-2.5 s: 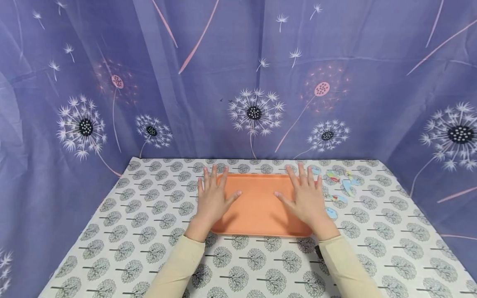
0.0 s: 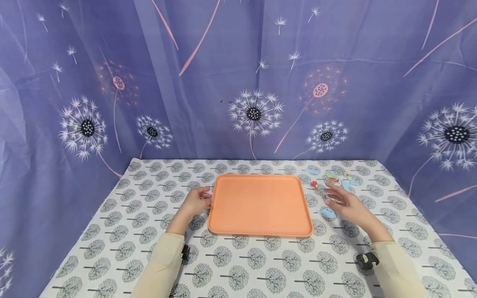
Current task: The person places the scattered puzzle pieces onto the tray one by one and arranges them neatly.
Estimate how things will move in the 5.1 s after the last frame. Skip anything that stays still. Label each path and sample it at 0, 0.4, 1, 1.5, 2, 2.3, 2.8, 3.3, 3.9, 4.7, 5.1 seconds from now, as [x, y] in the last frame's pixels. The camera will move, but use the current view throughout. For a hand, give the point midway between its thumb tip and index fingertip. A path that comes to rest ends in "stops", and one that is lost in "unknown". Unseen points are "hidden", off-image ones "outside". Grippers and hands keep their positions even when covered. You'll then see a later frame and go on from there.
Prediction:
light blue puzzle piece: [328, 213] [328, 213] [328, 213] [328, 213] [328, 214] [328, 214] [327, 213] [326, 209] [310, 196] [282, 178] [273, 174]
right hand: [328, 193] [329, 199] [332, 206] [332, 211] [331, 212] [331, 214] [332, 212] [329, 205] [315, 193] [287, 176] [279, 172]

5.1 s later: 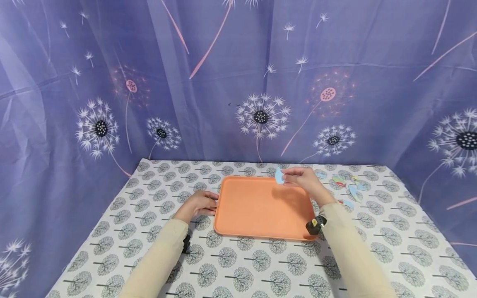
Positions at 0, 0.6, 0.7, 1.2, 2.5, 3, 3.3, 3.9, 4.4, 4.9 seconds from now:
light blue puzzle piece: [279, 176] [259, 172] [255, 172] [239, 173] [230, 184] stops
right hand: [285, 174] [265, 171] [261, 171] [245, 173] [235, 183] [234, 184] [235, 184] [241, 180] [258, 173] [280, 169]

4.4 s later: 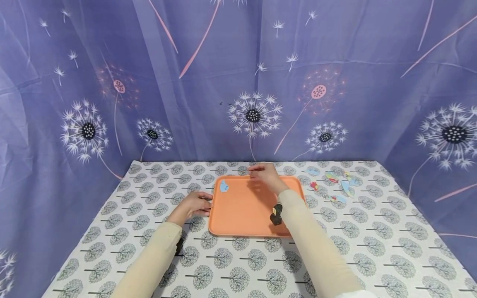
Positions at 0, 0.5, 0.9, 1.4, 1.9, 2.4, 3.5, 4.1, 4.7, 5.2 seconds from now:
red puzzle piece: [314, 185] [314, 185] [314, 185] [314, 185] [314, 185] [314, 186] [314, 185] [312, 183] [302, 176] [290, 173]
right hand: [252, 172] [273, 167] [288, 166] [307, 168] [317, 174] [319, 181] [316, 184] [316, 180] [306, 174] [295, 171]

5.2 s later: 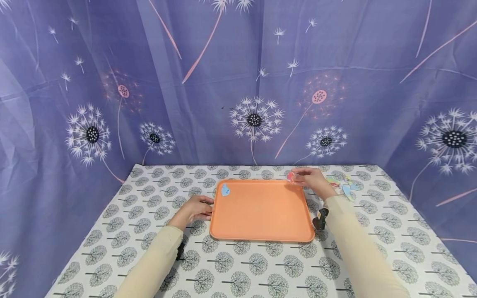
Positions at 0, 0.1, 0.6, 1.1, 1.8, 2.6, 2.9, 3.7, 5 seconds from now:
red puzzle piece: [291, 176] [288, 176] [272, 175] [260, 175] [243, 179] [235, 187] stops
right hand: [296, 174] [292, 174] [278, 173] [264, 174] [248, 179] [240, 183] [239, 184] [239, 184] [269, 171]

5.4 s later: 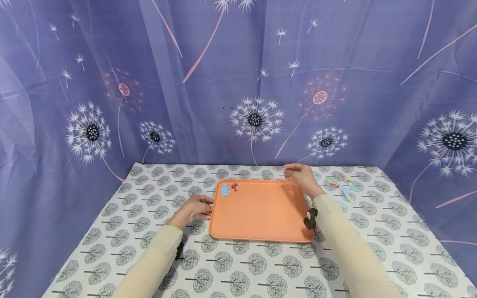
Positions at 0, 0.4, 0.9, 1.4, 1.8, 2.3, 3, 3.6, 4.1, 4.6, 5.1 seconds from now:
long multicolored puzzle piece: [342, 204] [342, 204] [342, 204] [342, 204] [342, 204] [335, 203] [331, 202] [328, 199] [327, 196] [325, 193] [320, 188]
right hand: [287, 169] [306, 171] [324, 183] [332, 197] [331, 200] [330, 200] [330, 198] [330, 194] [330, 194] [329, 190] [326, 187]

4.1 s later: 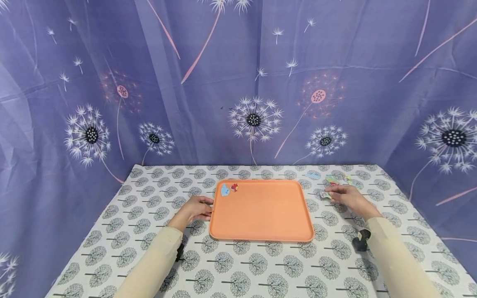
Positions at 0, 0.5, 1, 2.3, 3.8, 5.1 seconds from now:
long multicolored puzzle piece: [326, 195] [324, 192] [319, 188] [292, 178] [247, 185] [244, 190]
right hand: [329, 193] [328, 189] [326, 186] [298, 176] [252, 183] [247, 190]

